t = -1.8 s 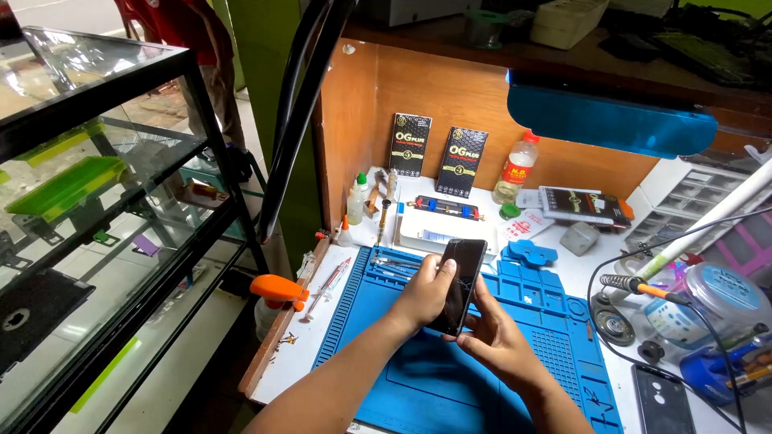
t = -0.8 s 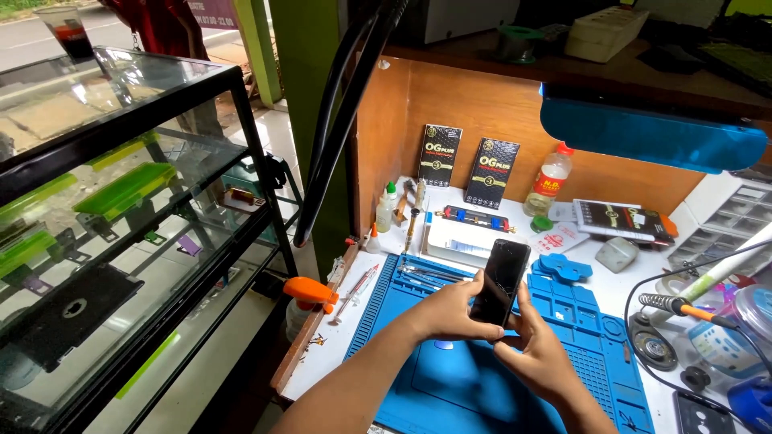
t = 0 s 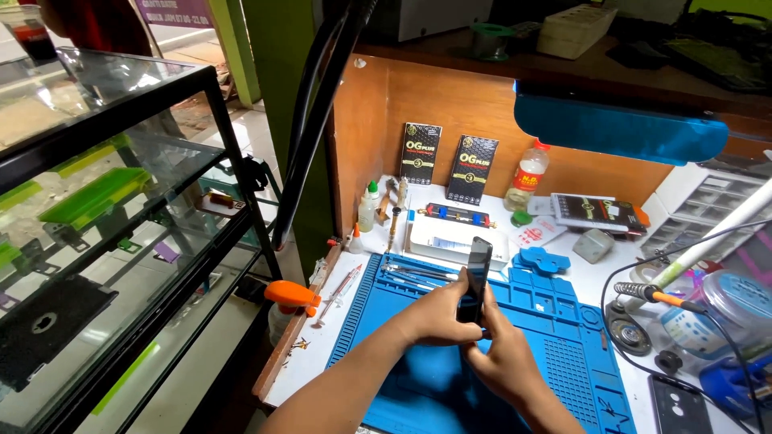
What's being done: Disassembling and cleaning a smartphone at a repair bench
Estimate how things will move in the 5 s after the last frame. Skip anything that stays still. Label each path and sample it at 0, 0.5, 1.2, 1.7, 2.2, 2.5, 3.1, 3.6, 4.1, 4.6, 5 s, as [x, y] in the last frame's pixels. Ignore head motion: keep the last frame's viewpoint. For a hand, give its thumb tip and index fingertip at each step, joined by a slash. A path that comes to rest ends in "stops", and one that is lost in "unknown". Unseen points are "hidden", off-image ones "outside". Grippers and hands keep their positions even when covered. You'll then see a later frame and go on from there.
smartphone body with cracked black screen: [475, 281] [474, 281] [475, 274] [474, 276] [471, 276] [479, 277] [478, 309] [485, 305] [489, 303] [486, 309] [492, 314]
left hand: [480, 330]/[488, 293] [482, 326]/[486, 307] [488, 314]/[493, 294] [488, 304]/[492, 296] [487, 305]/[494, 300] [489, 310]/[476, 289] [476, 341]/[484, 290] [495, 343]/[489, 287] [502, 336]/[490, 280] [502, 340]/[499, 294] [506, 340]/[506, 301]
right hand: [468, 342]/[481, 279] [474, 343]/[484, 281] [483, 332]/[480, 281] [479, 334]/[476, 290] [470, 331]/[470, 298] [492, 324]/[480, 303] [507, 323]/[497, 293] [510, 329]/[506, 286] [511, 331]/[507, 292] [508, 331]/[503, 297] [511, 336]/[506, 297]

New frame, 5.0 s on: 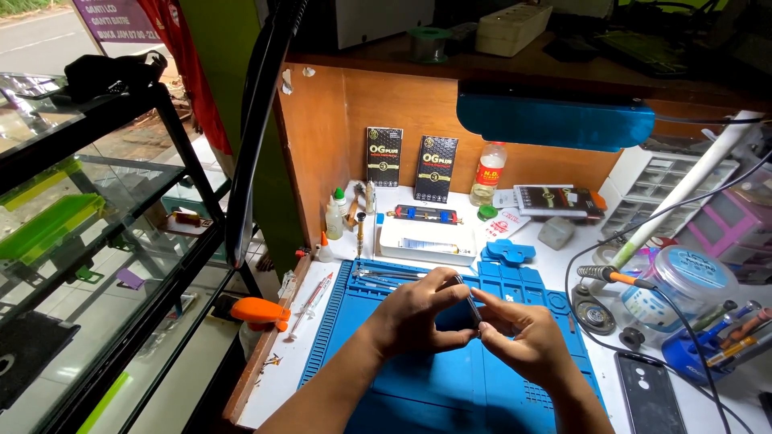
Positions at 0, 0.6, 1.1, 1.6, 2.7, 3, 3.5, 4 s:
smartphone body with cracked black screen: [458, 310] [464, 320] [465, 325] [463, 328] [465, 329] [461, 320] [446, 323] [445, 331]
left hand: [473, 334]/[469, 296] [479, 347]/[488, 301] [482, 354]/[489, 308] [477, 350]/[477, 314] [478, 344]/[479, 312] [460, 319]/[458, 301] [457, 303]/[463, 299] [460, 301]/[465, 303]
right hand: [479, 330]/[472, 292] [482, 323]/[460, 307] [483, 320]/[461, 320] [489, 327]/[498, 339] [488, 345]/[469, 337] [479, 339]/[457, 301] [460, 330]/[441, 308] [462, 334]/[457, 340]

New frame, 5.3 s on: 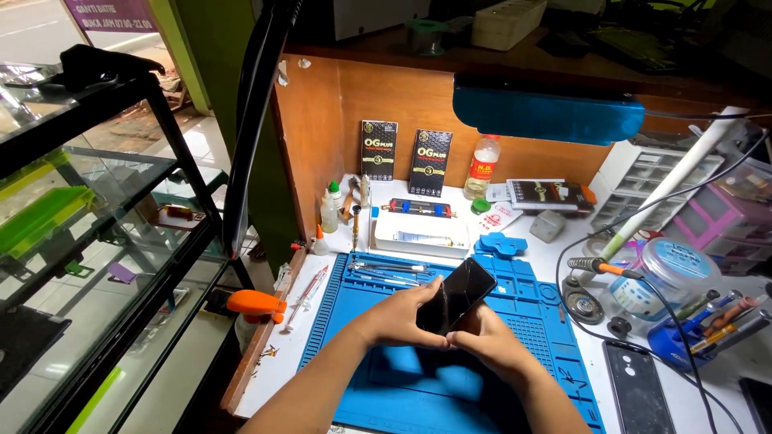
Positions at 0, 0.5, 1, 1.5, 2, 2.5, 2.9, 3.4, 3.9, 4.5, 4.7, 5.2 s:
smartphone body with cracked black screen: [456, 297] [458, 298] [456, 297] [456, 302] [451, 302] [443, 312] [443, 312] [440, 316] [450, 313] [451, 308] [443, 304] [447, 313]
left hand: [446, 345]/[442, 276] [447, 345]/[447, 282] [439, 345]/[447, 275] [429, 348]/[445, 274] [428, 342]/[442, 276] [431, 342]/[444, 288] [434, 346]/[442, 291] [429, 350]/[442, 297] [457, 340]/[461, 276] [451, 336]/[459, 267] [447, 331]/[453, 271] [449, 338]/[451, 282]
right hand: [449, 336]/[445, 309] [454, 331]/[452, 310] [469, 313]/[469, 283] [489, 312]/[477, 277] [487, 316]/[474, 283] [464, 338]/[450, 300] [468, 336]/[447, 302] [466, 338]/[444, 313] [476, 330]/[457, 304] [476, 331]/[459, 302] [463, 326]/[458, 291] [446, 347]/[452, 283]

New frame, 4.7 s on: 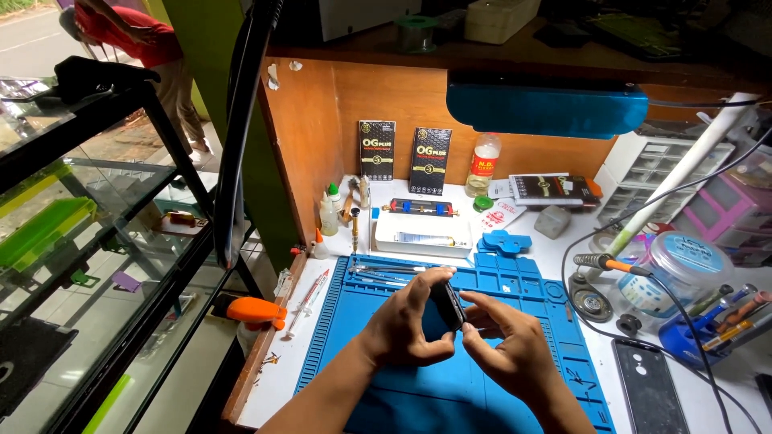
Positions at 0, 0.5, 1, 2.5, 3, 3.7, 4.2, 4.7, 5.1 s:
smartphone body with cracked black screen: [444, 309] [448, 318] [444, 319] [429, 311] [427, 311] [420, 308] [420, 311] [414, 322] [416, 347]
dark phone back cover: hidden [454, 318] [450, 319] [472, 317] [470, 316] [461, 314] [455, 313] [445, 314] [442, 321]
left hand: [449, 337]/[452, 275] [450, 344]/[451, 287] [445, 348]/[451, 284] [441, 322]/[448, 305] [444, 317]/[450, 303] [426, 281]/[425, 272] [421, 300]/[406, 274] [409, 304]/[385, 288] [402, 317]/[379, 309]
right hand: [465, 330]/[459, 294] [448, 353]/[453, 287] [442, 353]/[445, 292] [475, 341]/[481, 276] [476, 339]/[482, 273] [462, 331]/[468, 271] [454, 312]/[460, 267] [440, 295]/[436, 285] [438, 303]/[429, 303]

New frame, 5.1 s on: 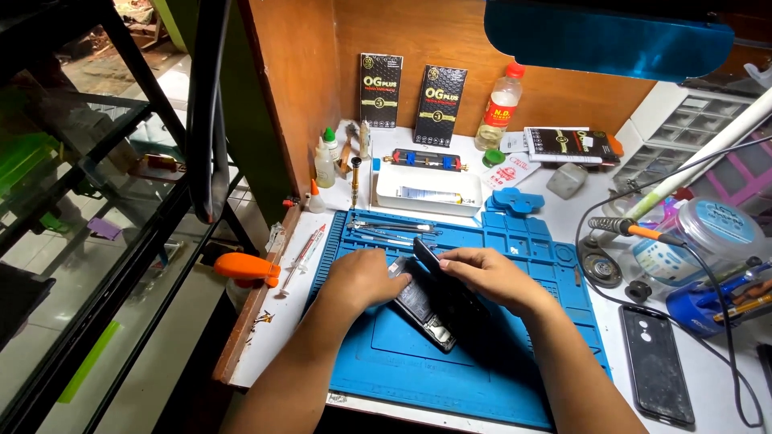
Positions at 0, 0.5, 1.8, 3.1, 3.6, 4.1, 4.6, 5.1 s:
smartphone body with cracked black screen: [420, 307] [413, 295] [410, 293] [409, 291] [416, 290] [427, 306] stops
dark phone back cover: [448, 282] [447, 285] [445, 287] [445, 286] [445, 291] [460, 289] [423, 196] [412, 202]
left hand: [406, 278]/[380, 267] [466, 340]/[443, 312] [457, 332]/[448, 324] [458, 331]/[445, 318] [465, 342]/[446, 307] [432, 254]/[440, 250] [397, 209]/[393, 201] [403, 210]/[395, 204]
right hand: [445, 264]/[434, 263] [447, 265]/[438, 277] [444, 271]/[436, 271] [448, 274]/[440, 273] [454, 296]/[449, 268] [481, 272]/[472, 264] [545, 218]/[534, 213] [513, 230]/[509, 223]

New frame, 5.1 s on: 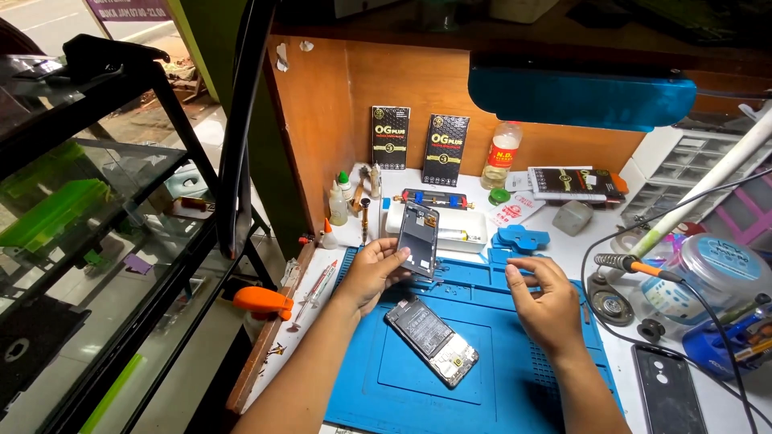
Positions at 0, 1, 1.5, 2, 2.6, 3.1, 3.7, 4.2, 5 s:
smartphone body with cracked black screen: [431, 341] [431, 341] [431, 341] [437, 350] [409, 353] stops
dark phone back cover: [417, 240] [453, 264] [464, 262] [543, 229] [477, 261] [397, 236] [389, 223] [394, 229] [422, 236]
left hand: [409, 248]/[401, 242] [426, 280]/[437, 263] [432, 274]/[437, 274] [429, 375]/[434, 326] [417, 334]/[410, 261] [367, 227]/[372, 224] [366, 222]/[373, 216] [376, 241]/[390, 229] [413, 261]/[427, 245]
right hand: [512, 267]/[509, 261] [449, 309]/[478, 259] [465, 301]/[493, 256] [524, 265]/[566, 233] [486, 299]/[504, 241] [455, 249]/[458, 235] [413, 278]/[417, 277] [415, 281]/[413, 276] [482, 286]/[480, 287]

